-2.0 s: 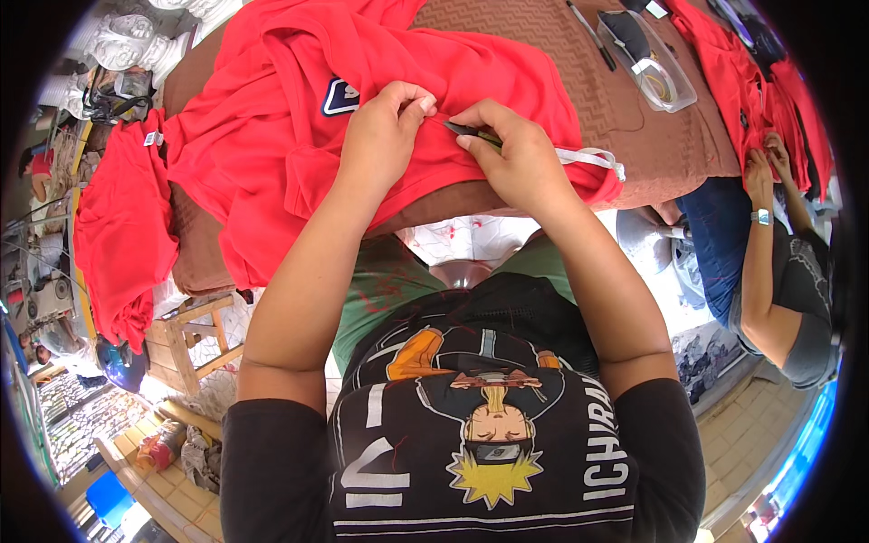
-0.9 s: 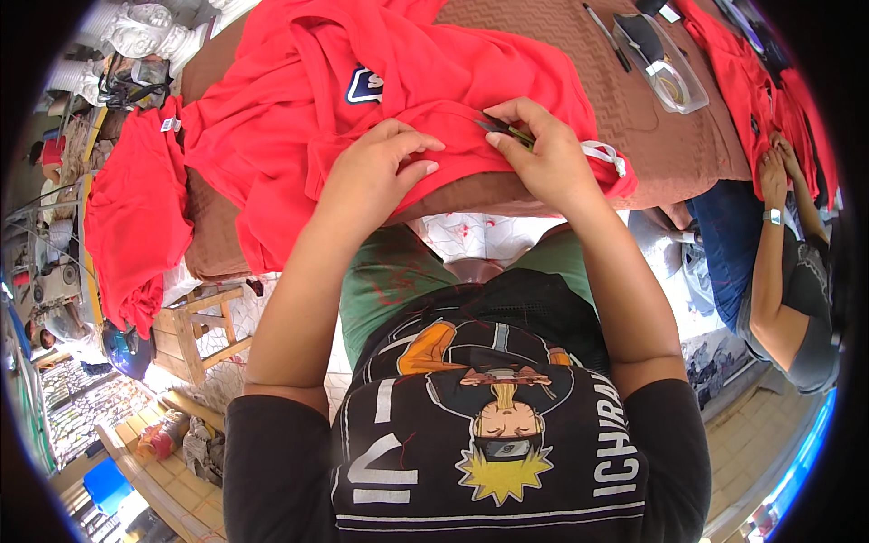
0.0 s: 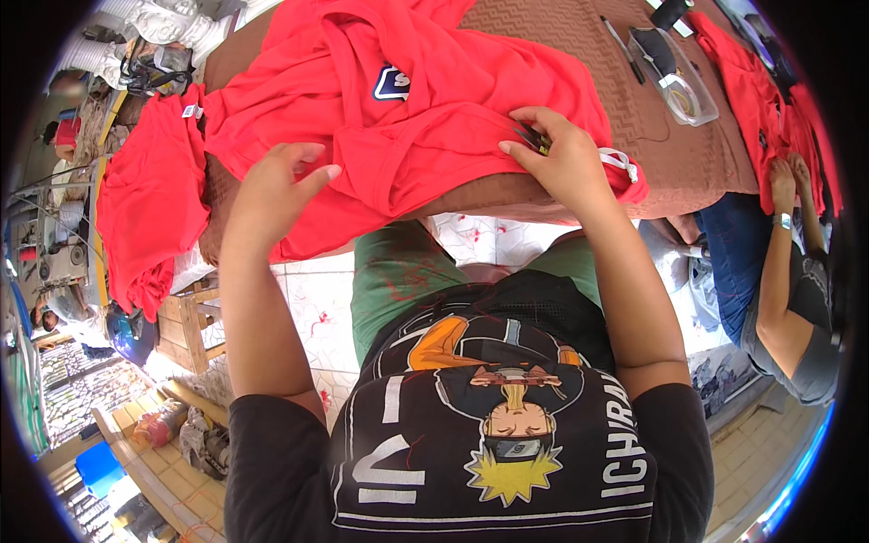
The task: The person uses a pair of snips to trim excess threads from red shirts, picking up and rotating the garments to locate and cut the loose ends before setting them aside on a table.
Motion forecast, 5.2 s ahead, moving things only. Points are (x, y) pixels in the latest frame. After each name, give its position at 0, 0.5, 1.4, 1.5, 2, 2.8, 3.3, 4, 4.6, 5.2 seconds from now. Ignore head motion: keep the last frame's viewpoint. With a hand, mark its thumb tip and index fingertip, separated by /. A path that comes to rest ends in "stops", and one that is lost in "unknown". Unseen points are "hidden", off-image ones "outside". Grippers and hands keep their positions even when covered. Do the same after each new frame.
red sweatshirt with logo: (396, 111) (409, 106) (403, 92) (408, 91) (403, 93) (405, 99) (405, 98) (406, 83) (407, 89) (410, 95)
thread snips: (534, 138) (639, 125) (571, 162) (559, 158) (515, 144) (541, 145) (549, 149) (577, 145) (546, 154) (544, 146)
left hand: (332, 166)/(320, 154) (335, 130)/(326, 126) (470, 142)/(470, 127) (470, 138)/(469, 124) (478, 145)/(475, 135) (491, 151)/(495, 128) (481, 126)/(483, 123) (486, 143)/(490, 137) (486, 123)/(485, 119) (503, 133)/(498, 126)
right hand: (511, 143)/(520, 120) (599, 110)/(615, 101) (563, 180)/(559, 148) (550, 175)/(548, 140) (515, 152)/(511, 129) (507, 155)/(510, 150) (535, 153)/(539, 125) (530, 148)/(546, 133) (503, 152)/(515, 147) (510, 143)/(519, 135)

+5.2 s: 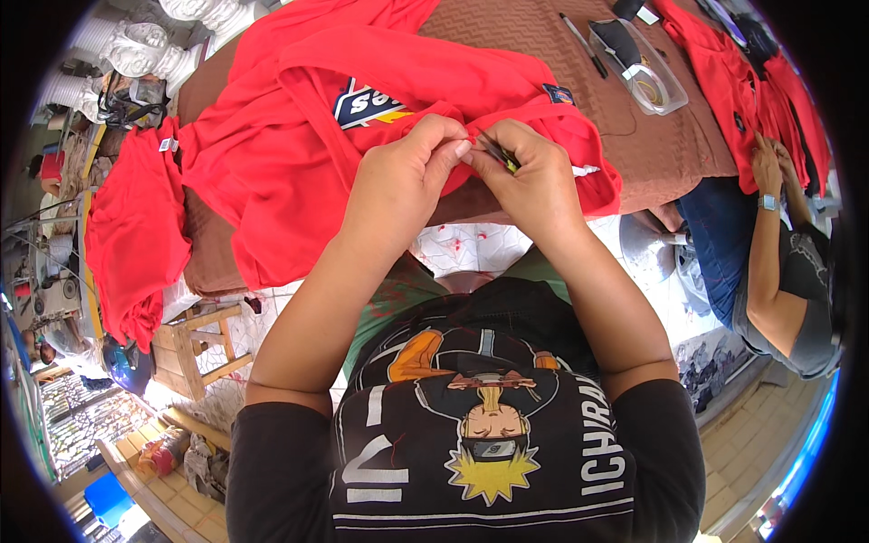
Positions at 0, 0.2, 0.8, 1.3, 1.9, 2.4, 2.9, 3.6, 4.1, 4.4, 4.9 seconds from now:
thread snips: (501, 155) (505, 163) (513, 169) (526, 178) (567, 153) (586, 146) (510, 158) (509, 156) (516, 189) (503, 194) (502, 194)
left hand: (457, 147)/(452, 140) (461, 144)/(454, 134) (473, 176)/(471, 164) (466, 163)/(468, 159) (449, 189)/(431, 206) (431, 154)/(442, 130) (438, 179)/(443, 167) (449, 190)/(456, 180) (446, 217)/(454, 204) (446, 220)/(457, 208) (446, 223)/(458, 212)
right hand: (466, 155)/(476, 146) (470, 159)/(478, 157) (488, 173)/(496, 156) (517, 188)/(519, 170) (566, 167)/(567, 141) (581, 157)/(571, 138) (499, 166)/(488, 152) (499, 165)/(488, 148) (506, 199)/(500, 180) (498, 203)/(494, 186) (494, 202)/(490, 185)

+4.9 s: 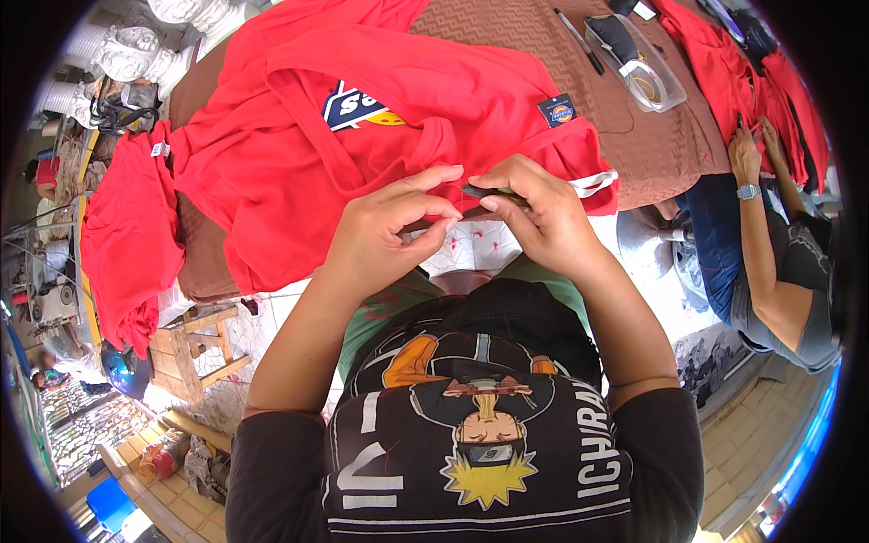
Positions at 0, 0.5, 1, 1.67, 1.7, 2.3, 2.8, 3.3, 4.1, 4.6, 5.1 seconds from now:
red sweatshirt with logo: (356, 122) (356, 123) (355, 124) (360, 96) (360, 96) (362, 116) (351, 123) (354, 122) (337, 144) (304, 128) (325, 138)
thread snips: (496, 195) (510, 184) (505, 178) (690, 102) (698, 99) (507, 189) (510, 182) (504, 183) (552, 153) (552, 99) (555, 125)
left hand: (438, 226)/(450, 214) (443, 178)/(451, 162) (465, 163)/(471, 150) (435, 183)/(442, 157) (437, 186)/(447, 156) (459, 175)/(457, 172) (453, 171)/(456, 174) (461, 173)/(461, 173) (463, 227)/(470, 180) (370, 131)/(383, 118) (406, 143)/(436, 144)
right hand: (488, 204)/(483, 187) (469, 193)/(469, 190) (491, 195)/(500, 171) (677, 103)/(672, 83) (678, 107)/(674, 88) (478, 212)/(487, 195) (493, 194)/(494, 175) (485, 197)/(487, 181) (512, 185)/(516, 132) (497, 110)/(502, 116) (495, 115)/(486, 96)

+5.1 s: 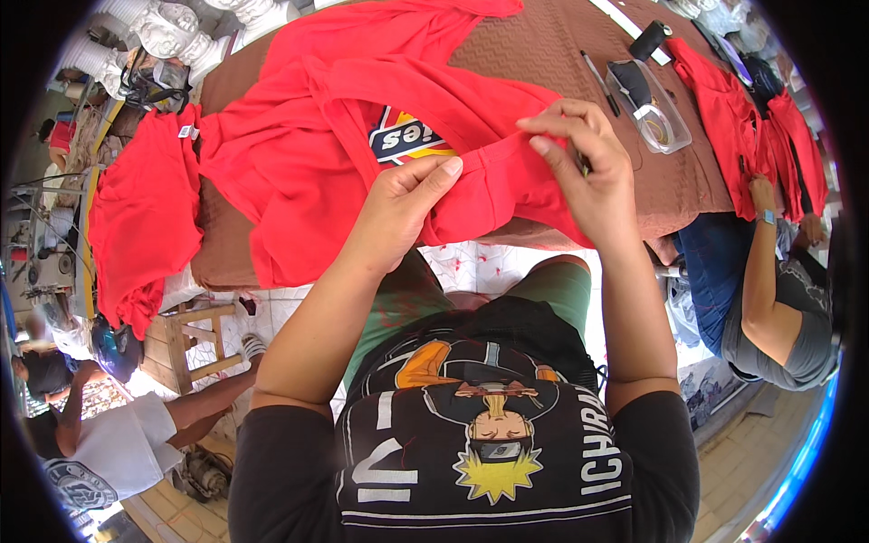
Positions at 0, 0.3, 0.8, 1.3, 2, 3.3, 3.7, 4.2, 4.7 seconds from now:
red sweatshirt with logo: (387, 143) (391, 148) (402, 146) (400, 155) (403, 165) (407, 163) (408, 159) stops
thread snips: (581, 160) (542, 184) (543, 192) (524, 201) (583, 191) (530, 235) (546, 205) stops
left hand: (452, 160)/(474, 165) (457, 166)/(475, 173) (495, 192)/(490, 171) (475, 183)/(473, 176) (333, 358)/(387, 284) (467, 261)/(471, 247) (478, 308)/(472, 293) (468, 231)/(467, 217) (471, 203)/(480, 201)
right hand: (531, 146)/(527, 128) (506, 178)/(505, 164) (503, 186)/(511, 175) (517, 212)/(521, 188) (554, 198)/(559, 164) (521, 243)/(514, 220) (527, 209)/(530, 193) (528, 210)/(529, 192) (529, 208)/(525, 185)

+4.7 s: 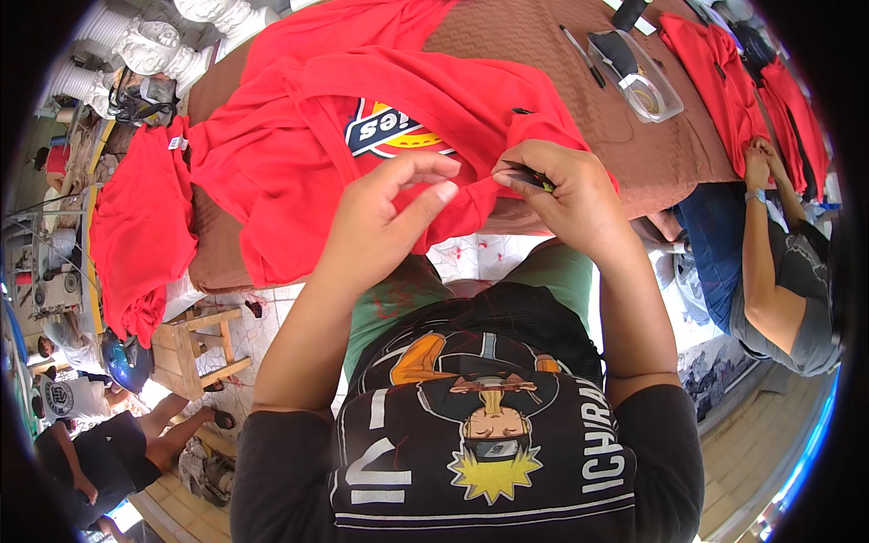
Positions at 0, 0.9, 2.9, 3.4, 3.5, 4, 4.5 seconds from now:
red sweatshirt with logo: (377, 141) (372, 130) (342, 143) (352, 99) (414, 112) (392, 112) (389, 113)
thread snips: (530, 176) (578, 163) (561, 196) hidden (730, 18) (537, 170) (496, 162)
left hand: (445, 184)/(457, 182) (441, 172)/(454, 135) (488, 193)/(502, 172) (271, 26)/(276, 19) (371, 49)/(369, 44) (412, 162)/(410, 137) (442, 151)/(443, 124)
right hand: (511, 185)/(504, 162) (524, 165)/(528, 154) (533, 212)/(522, 176) (719, 17)/outside (714, 10)/outside (509, 174)/(500, 156) (463, 165)/(464, 152)

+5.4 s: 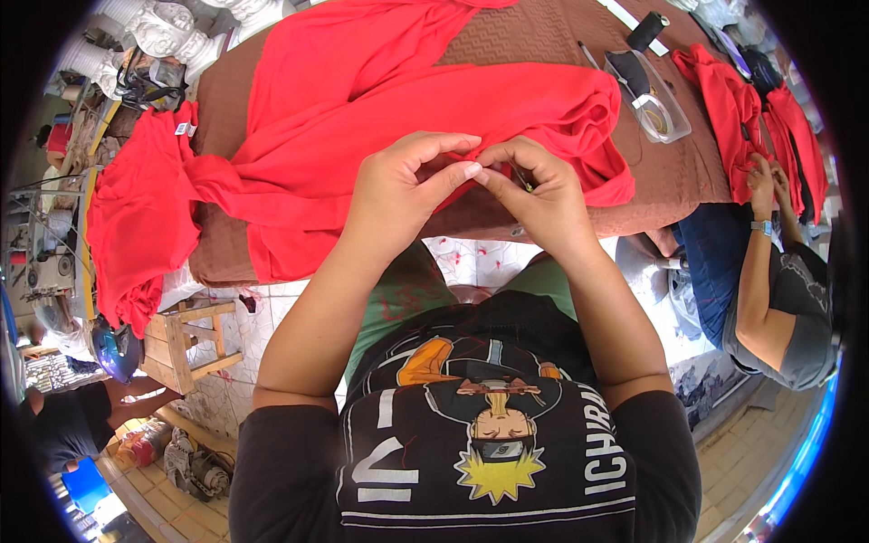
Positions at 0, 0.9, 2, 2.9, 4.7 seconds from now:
thread snips: (523, 176) (514, 182) (520, 191) (529, 187) (542, 192)
left hand: (468, 165)/(472, 149) (466, 160)/(468, 159) (485, 186)/(473, 192) (466, 185)/(467, 170) (454, 194)/(454, 177)
right hand: (477, 178)/(480, 165) (496, 190)/(502, 172) (499, 200)/(506, 182) (484, 189)/(489, 180) (526, 197)/(526, 165)

